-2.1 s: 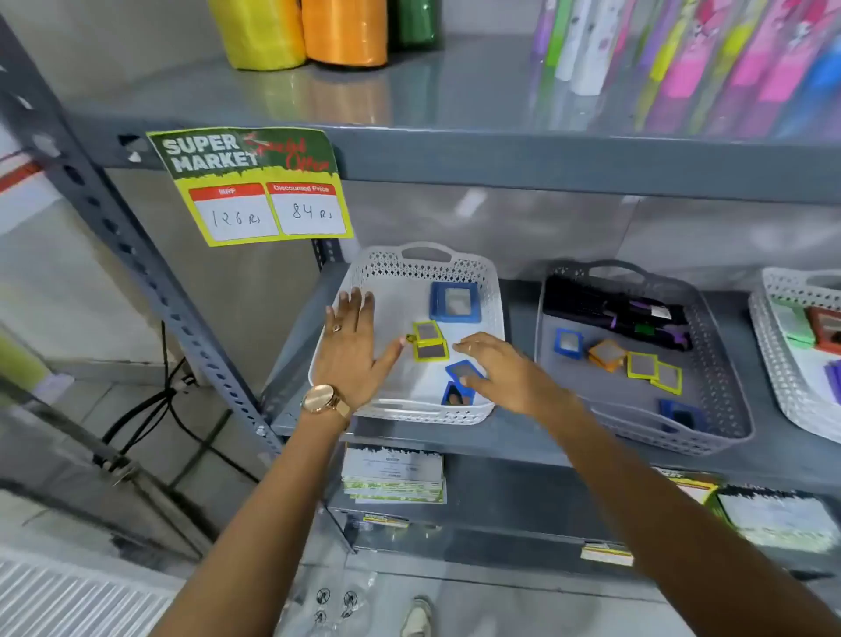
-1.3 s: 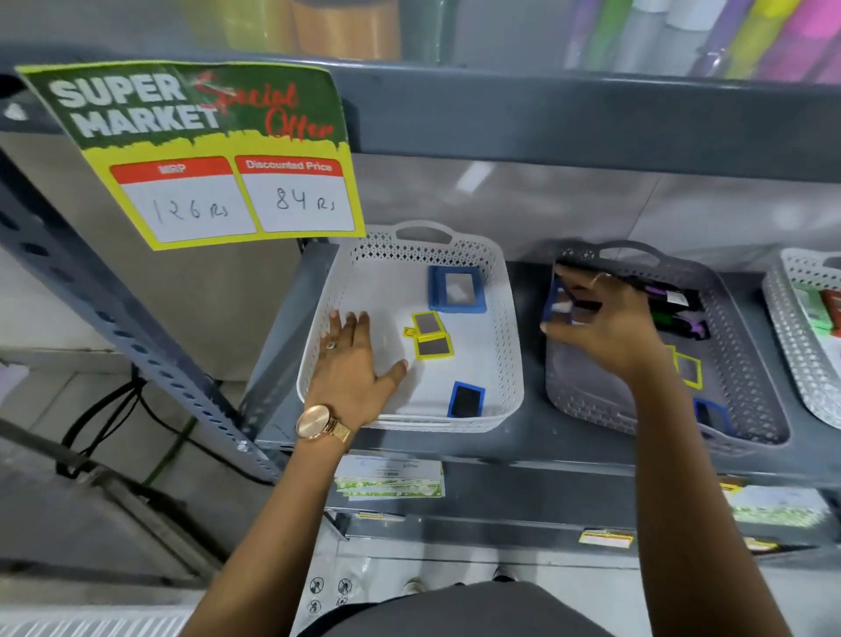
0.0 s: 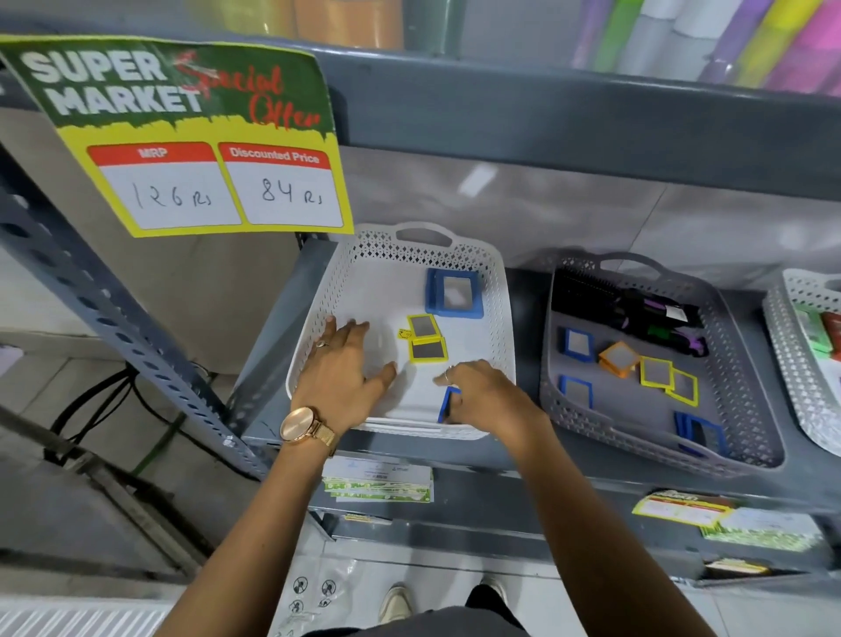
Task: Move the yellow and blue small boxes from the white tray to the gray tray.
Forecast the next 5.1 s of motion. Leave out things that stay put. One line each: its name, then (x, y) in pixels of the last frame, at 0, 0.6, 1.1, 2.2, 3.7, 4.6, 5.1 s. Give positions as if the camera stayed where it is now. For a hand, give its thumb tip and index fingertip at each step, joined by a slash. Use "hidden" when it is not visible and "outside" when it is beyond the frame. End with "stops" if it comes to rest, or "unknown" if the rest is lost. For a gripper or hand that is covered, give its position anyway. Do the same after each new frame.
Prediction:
small blue framed box: (449, 405) (528, 337) (575, 384) (578, 392) stops
small yellow framed box: (422, 326) (422, 326) (422, 326) (413, 327) (630, 409) stops
small yellow framed box: (427, 351) (427, 351) (427, 351) (427, 351) (427, 351) (434, 350) (630, 385)
left hand: (393, 359)/(362, 315) (394, 355)/(333, 291) (401, 346)/(342, 293) (398, 348)/(343, 296) stops
right hand: (454, 413)/(439, 379) (521, 355)/(512, 323) (600, 394)/(594, 398) (411, 356)/(415, 330) (635, 422)/(637, 377) (434, 356)/(447, 341) (621, 369)/(659, 380)

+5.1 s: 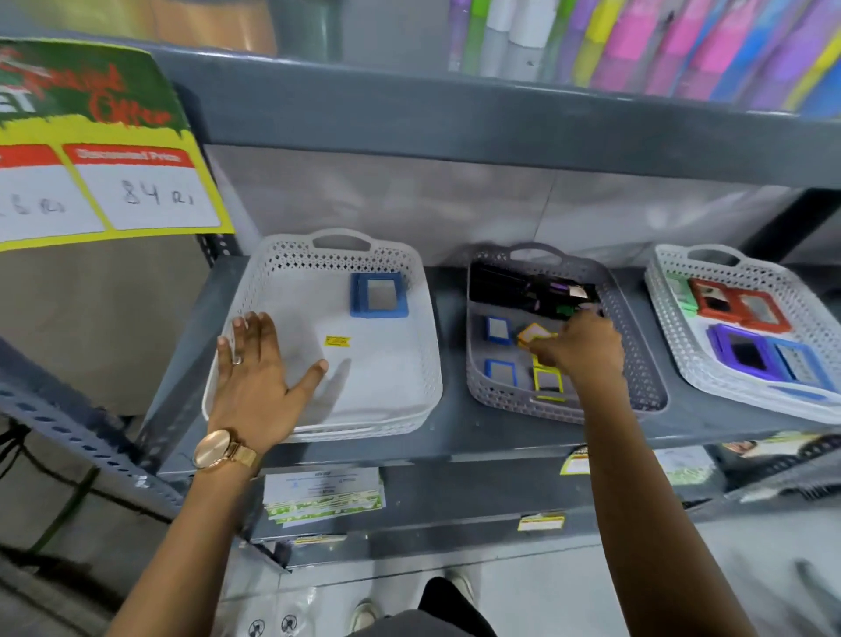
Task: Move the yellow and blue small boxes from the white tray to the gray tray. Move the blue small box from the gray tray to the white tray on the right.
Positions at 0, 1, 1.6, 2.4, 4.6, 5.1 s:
small yellow framed box: (539, 357) (545, 389) stops
left hand: (319, 360)/(259, 313) (317, 361)/(259, 315) (318, 361)/(261, 314) (317, 351)/(266, 312) (512, 335)/(437, 313) (516, 336)/(438, 312)
right hand: (532, 345)/(564, 350) (534, 381)/(561, 374) (360, 319)/(382, 314) (389, 334)/(406, 330) unknown

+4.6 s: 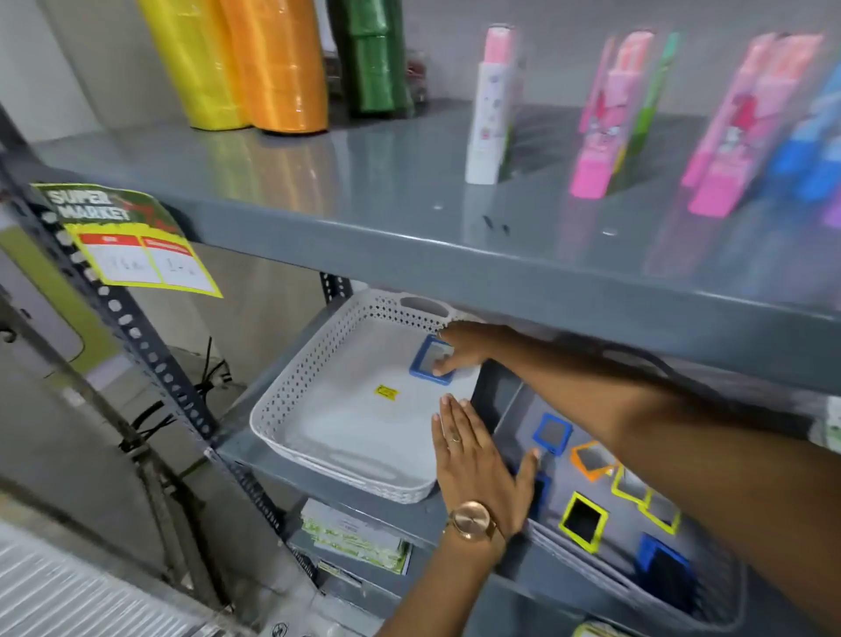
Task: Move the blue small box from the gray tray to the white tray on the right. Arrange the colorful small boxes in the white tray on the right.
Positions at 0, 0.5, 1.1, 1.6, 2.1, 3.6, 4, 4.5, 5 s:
larger blue framed box: hidden hidden (833, 447) outside outside outside outside outside outside
left hand: (532, 443)/(460, 394) (534, 446)/(462, 393) (580, 494)/(544, 409) (584, 490)/(536, 404) (601, 501)/(545, 409) outside outside outside outside

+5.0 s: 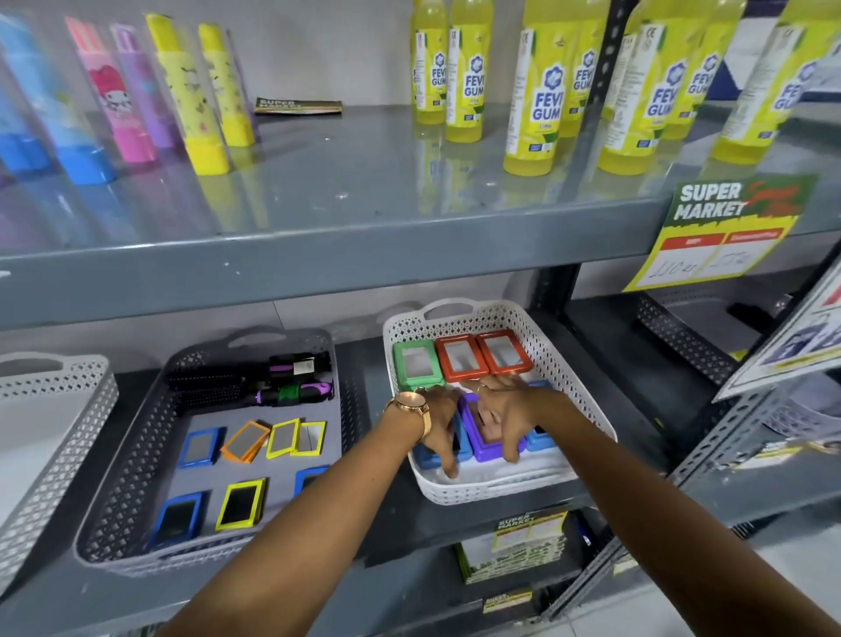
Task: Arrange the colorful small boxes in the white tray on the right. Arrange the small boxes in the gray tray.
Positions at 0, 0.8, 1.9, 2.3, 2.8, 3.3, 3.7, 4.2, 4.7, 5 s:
small orange framed box: (246, 441) (246, 441) (254, 443) (255, 445) (263, 444) (256, 453) (251, 451) (248, 447) (245, 444) (243, 442)
small yellow framed box: (284, 437) (284, 437) (304, 437) (302, 439) (303, 440) (300, 441) (294, 442) (302, 443) (298, 436) (291, 434)
left hand: (458, 476)/(454, 419) (450, 430)/(420, 346) (227, 463)/(270, 411) (225, 471)/(272, 431) (237, 468)/(268, 437) (261, 457)/(272, 445) (242, 460)/(260, 451) (284, 455)/(280, 436) (288, 446)/(287, 433) (234, 455)/(229, 437)
right hand: (513, 463)/(477, 393) (493, 426)/(466, 355) (301, 456)/(309, 419) (293, 466)/(288, 430) (299, 461)/(290, 441) (298, 460)/(288, 438) (297, 463)/(281, 437) (313, 450)/(309, 414) (316, 426)/(314, 407) (307, 419)/(298, 404)

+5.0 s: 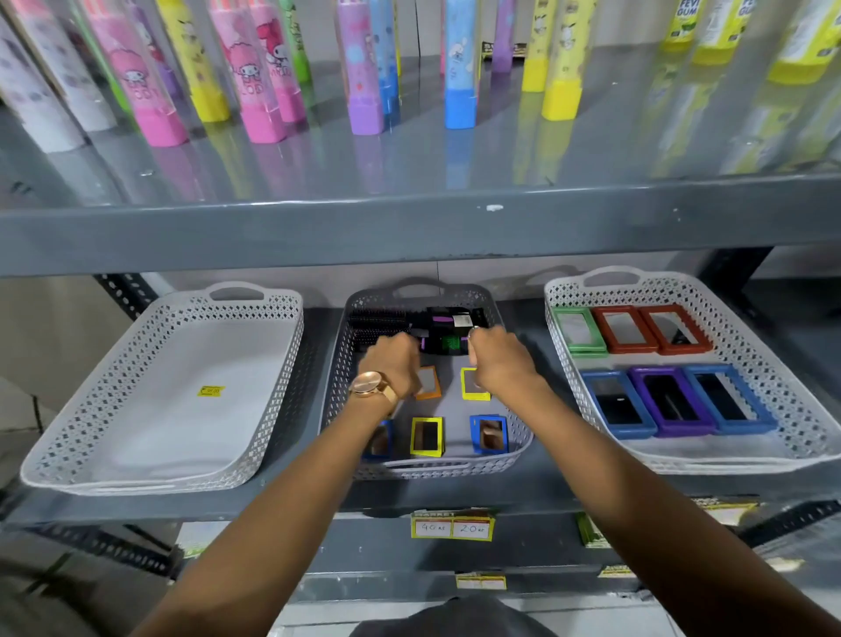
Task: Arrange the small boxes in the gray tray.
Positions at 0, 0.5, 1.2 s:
left hand: (418, 393)/(416, 376) (422, 401)/(411, 373) (416, 438)/(412, 407)
right hand: (488, 369)/(475, 355) (447, 393)/(440, 377) (459, 437)/(450, 420)

